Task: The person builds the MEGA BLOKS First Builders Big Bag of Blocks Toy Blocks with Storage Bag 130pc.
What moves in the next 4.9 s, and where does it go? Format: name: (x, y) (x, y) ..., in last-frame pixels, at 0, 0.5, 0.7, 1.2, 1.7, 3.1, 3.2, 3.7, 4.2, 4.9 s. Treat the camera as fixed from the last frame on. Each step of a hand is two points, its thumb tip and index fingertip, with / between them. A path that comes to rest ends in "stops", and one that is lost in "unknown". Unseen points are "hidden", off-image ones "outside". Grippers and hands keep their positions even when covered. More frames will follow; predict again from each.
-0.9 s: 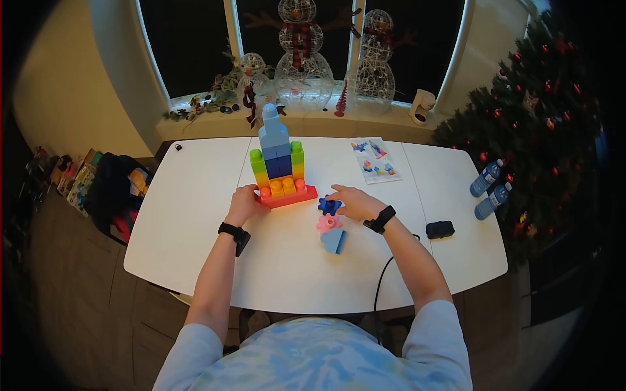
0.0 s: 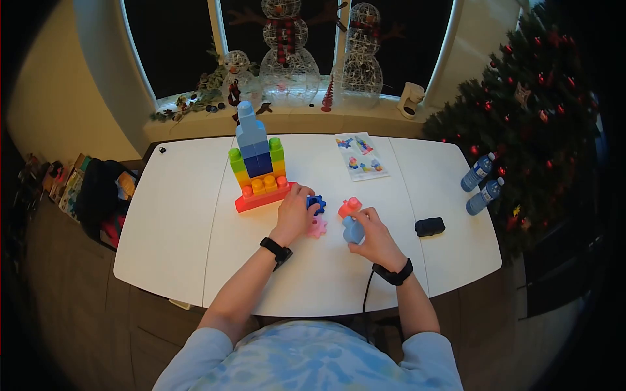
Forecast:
dark blue gear piece: (316, 204) (325, 199) (326, 208) (313, 215) (263, 224) (256, 226) (256, 226) (256, 226) (256, 226) (243, 203)
small light blue block: (353, 231) (353, 213) (346, 215) (326, 218) (272, 219) (265, 216) hidden hidden hidden (249, 192)
pink gear piece: (317, 227) (317, 227) (317, 227) (317, 227) (317, 227) (306, 203) (305, 206) (305, 213) (310, 227) (310, 224)
small coral red block: (350, 207) (350, 207) (350, 207) (350, 207) (349, 209) (324, 206) (323, 210) (317, 208) (316, 219) (317, 216)
left hand: (317, 205)/(312, 194) (317, 192)/(322, 189) (317, 202)/(322, 197) (306, 214)/(305, 205) (264, 226)/(251, 223) (298, 203)/(310, 190) (300, 208)/(308, 190) (308, 222)/(294, 193) (295, 246)/(293, 208) (253, 210)/(242, 181)
right hand: (352, 247)/(349, 215) (343, 227)/(355, 198) (336, 230)/(351, 196) (319, 237)/(332, 197) (348, 219)/(350, 192) (320, 220)/(326, 185) (321, 223)/(325, 189) (313, 224)/(311, 190) (309, 229)/(314, 212) (311, 220)/(312, 209)

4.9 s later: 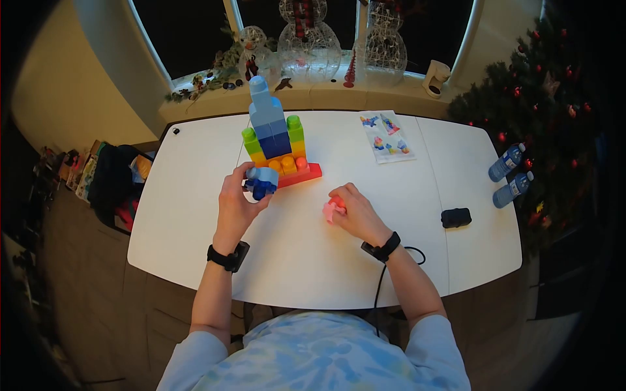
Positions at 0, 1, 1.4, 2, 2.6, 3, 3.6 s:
dark blue gear piece: (258, 188) (271, 172) stops
small light blue block: (264, 176) (273, 161) (272, 161) (264, 161) stops
pink gear piece: (331, 211) (333, 211) (336, 213) (332, 211) (296, 167) (295, 165) (291, 167)
small coral red block: (338, 203) (341, 202) (342, 204) (341, 203) (291, 156) (287, 156) (286, 156)
left hand: (269, 195)/(256, 164) (276, 182)/(265, 153) (276, 190)/(264, 155) (287, 211)/(280, 193) (272, 192)/(261, 155) stops
right hand: (332, 206)/(333, 194) (338, 205)/(337, 195) (343, 199)/(340, 193) (332, 219)/(339, 194) (301, 172)/(296, 144) (303, 170)/(294, 142) (301, 167)/(289, 144)

